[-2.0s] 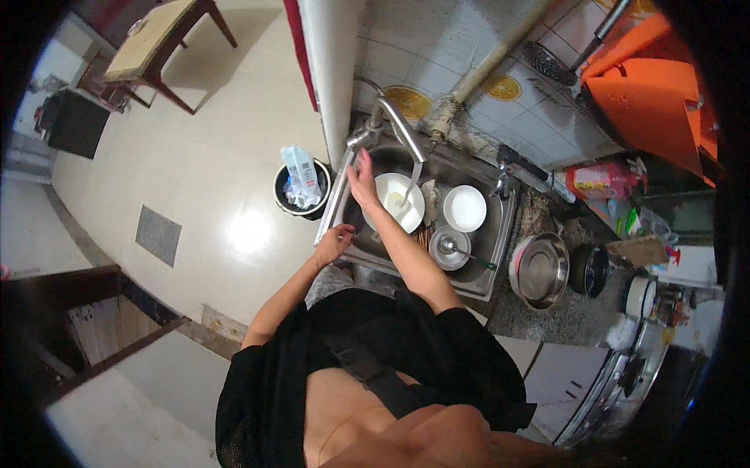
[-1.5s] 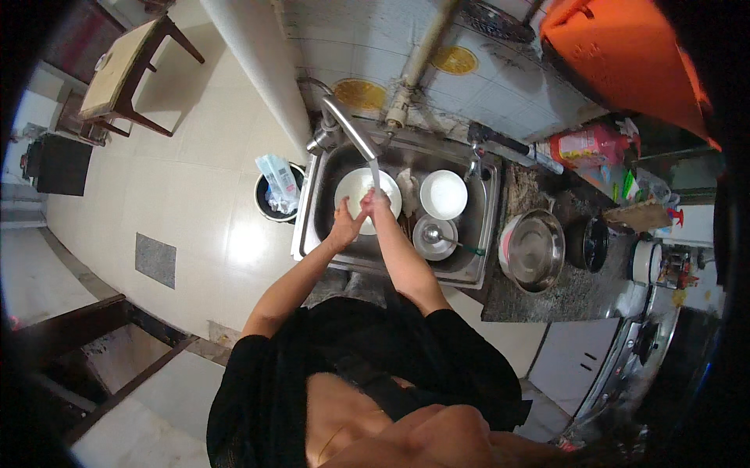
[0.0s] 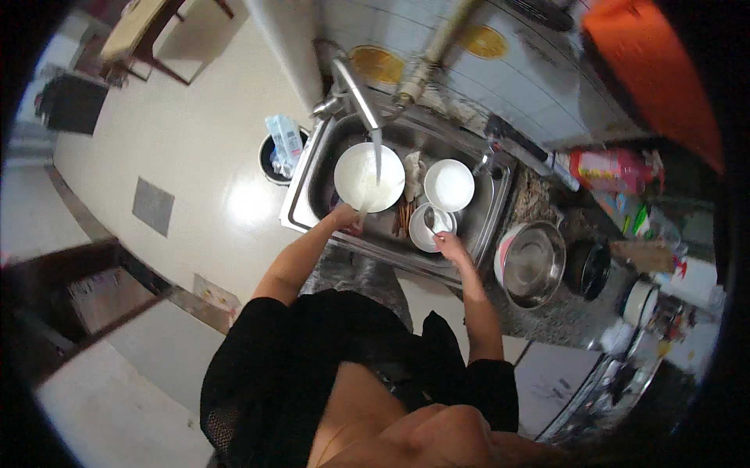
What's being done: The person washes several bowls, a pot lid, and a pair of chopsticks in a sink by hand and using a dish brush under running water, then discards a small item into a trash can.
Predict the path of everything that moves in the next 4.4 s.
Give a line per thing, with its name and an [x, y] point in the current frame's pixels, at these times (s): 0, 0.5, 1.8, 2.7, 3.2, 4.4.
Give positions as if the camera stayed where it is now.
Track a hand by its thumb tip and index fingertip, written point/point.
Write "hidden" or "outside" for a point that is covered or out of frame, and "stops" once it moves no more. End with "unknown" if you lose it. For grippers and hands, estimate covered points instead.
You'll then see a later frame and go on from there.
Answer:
green-handled metal ladle: [437, 227] [334, 181] [297, 193] [319, 179] [273, 163] [273, 163]
white plastic rice paddle: [368, 199] hidden hidden [335, 173] [342, 164] [299, 145]
left hand: [364, 213]/[361, 222] [359, 207]/[352, 203] [338, 199]/[334, 176] [320, 187]/[322, 162] stops
right hand: [434, 238]/[433, 238] [381, 178]/[379, 179] [365, 194]/[374, 172] [365, 200]/[381, 188] [373, 194]/[379, 176] [370, 195]/[372, 191]

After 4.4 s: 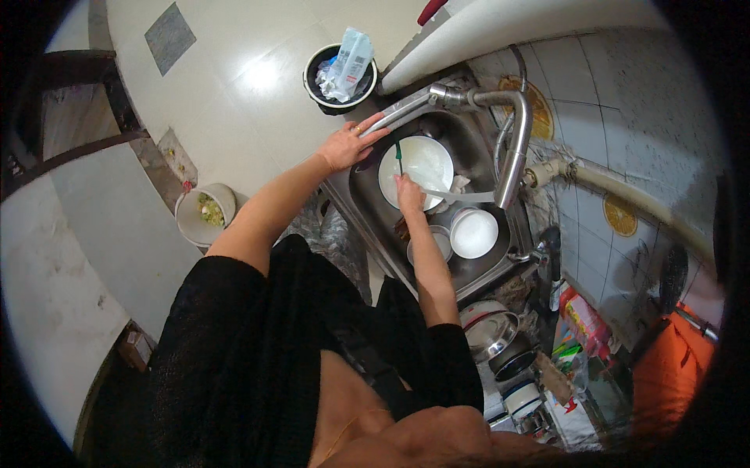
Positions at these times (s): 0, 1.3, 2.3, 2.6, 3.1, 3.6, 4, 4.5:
purple-handled metal ladle: hidden hidden [412, 200] [399, 166] [404, 167] [404, 158] [413, 152] [424, 154]
right hand: [399, 182]/[403, 178] [356, 156]/[366, 149] [423, 212]/[415, 196] [393, 187]/[412, 166] [409, 188]/[419, 178] [411, 183]/[420, 170] [407, 184]/[416, 175] [423, 189]/[426, 188]

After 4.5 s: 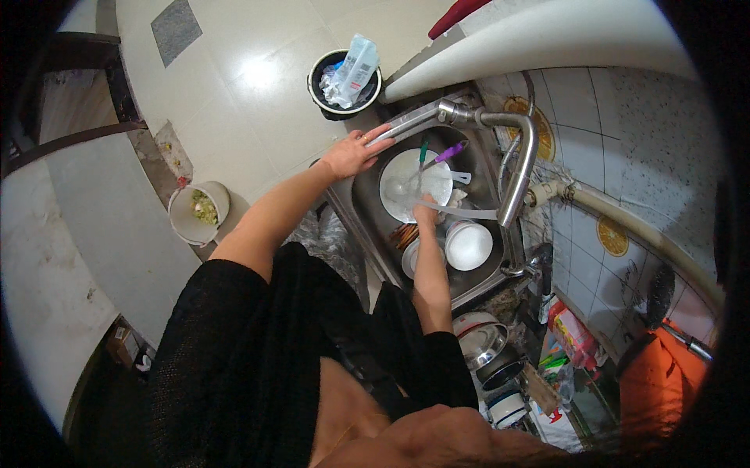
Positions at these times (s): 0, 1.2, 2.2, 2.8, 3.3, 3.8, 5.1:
green-handled metal ladle: [421, 167] [451, 194] [436, 199] [468, 295] [483, 333] hidden hidden
purple-handled metal ladle: [427, 167] [446, 188] [431, 184] [463, 265] [477, 297] outside hidden
left hand: [371, 160]/[392, 141] [372, 159]/[392, 140] [370, 156]/[393, 139] [441, 241]/[447, 228] [462, 262]/[468, 257] [408, 226]/[414, 215] [405, 187]/[400, 185]
right hand: [420, 200]/[423, 199] [421, 220]/[430, 207] [414, 226]/[419, 211] [464, 276]/[476, 267] [467, 267]/[478, 258] [533, 438]/[533, 429] [626, 448]/[636, 446]

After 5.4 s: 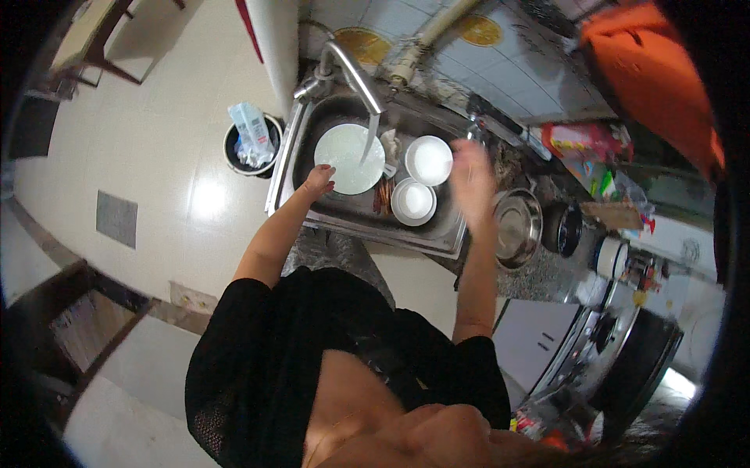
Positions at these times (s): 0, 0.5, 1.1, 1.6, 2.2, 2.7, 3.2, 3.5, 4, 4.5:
white plastic rice paddle: hidden [348, 185] [424, 202] [691, 261] hidden hidden hidden hidden hidden hidden
bunch of brown wooden chopsticks: [382, 195] [382, 195] [382, 195] [382, 195] [382, 195] [387, 193] [389, 196] [404, 190] [363, 168] [356, 180]
left hand: [334, 169]/[331, 167] [337, 167]/[322, 170] [379, 173]/[377, 165] [326, 189]/[325, 180] [336, 193]/[331, 180] [338, 197]/[334, 184] [338, 201]/[336, 188] [341, 199]/[338, 184] [340, 172]/[328, 169] [340, 161]/[356, 159]
right hand: [456, 167]/[461, 150] [349, 178]/[350, 165] [431, 197]/[427, 185] [670, 252]/[674, 239] unknown

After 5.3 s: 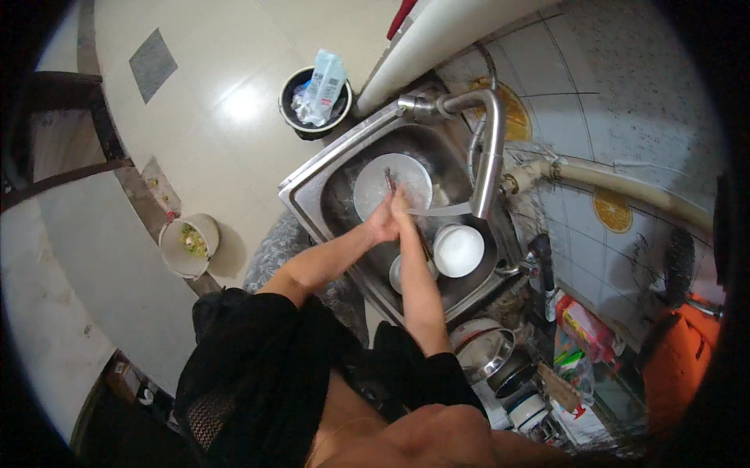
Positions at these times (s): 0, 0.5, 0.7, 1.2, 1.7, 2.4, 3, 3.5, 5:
bunch of brown wooden chopsticks: [393, 197] [390, 205] [395, 198] [393, 205] [394, 178] [402, 170] [404, 179] [397, 212] [431, 202]
left hand: [388, 185]/[412, 195] [397, 187]/[408, 202] [405, 195]/[408, 201] [397, 230]/[405, 212] [373, 160]/[397, 169] [392, 180]/[409, 192] [385, 183]/[397, 195] [406, 225]/[405, 228] [384, 182]/[390, 193]
right hand: [389, 186]/[394, 192] [388, 221]/[402, 204] [396, 233]/[408, 208] [389, 214]/[393, 201] [391, 202]/[404, 184] [412, 186]/[399, 190] [386, 196]/[405, 191] [408, 237]/[400, 234] [459, 217]/[461, 214]

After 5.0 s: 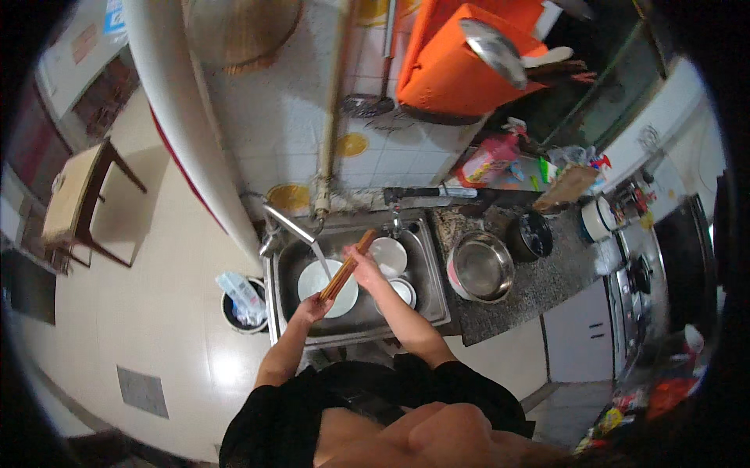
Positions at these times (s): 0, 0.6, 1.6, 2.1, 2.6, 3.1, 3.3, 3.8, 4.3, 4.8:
bunch of brown wooden chopsticks: [347, 267] [368, 269] [621, 53] [561, 69] hidden hidden hidden hidden hidden hidden
off-white dishcloth: hidden hidden hidden hidden hidden [354, 265] [361, 277] [360, 294] [320, 291] [315, 287]
left hand: [318, 292]/[328, 292] [340, 282]/[351, 285] [328, 274]/[330, 277] [322, 276]/[325, 279] [335, 283]/[339, 282] [325, 317]/[311, 313] [329, 320]/[322, 316] [320, 326]/[311, 322] [319, 315]/[295, 309] [304, 323]/[299, 311]
right hand: [351, 252]/[352, 249] [363, 271]/[363, 271] [632, 32]/[624, 34] [644, 53]/[625, 38] [421, 275]/[415, 275] [363, 287]/[364, 270] [365, 291]/[365, 282] [377, 299]/[371, 289] [326, 313]/[309, 298] [366, 309]/[364, 305]

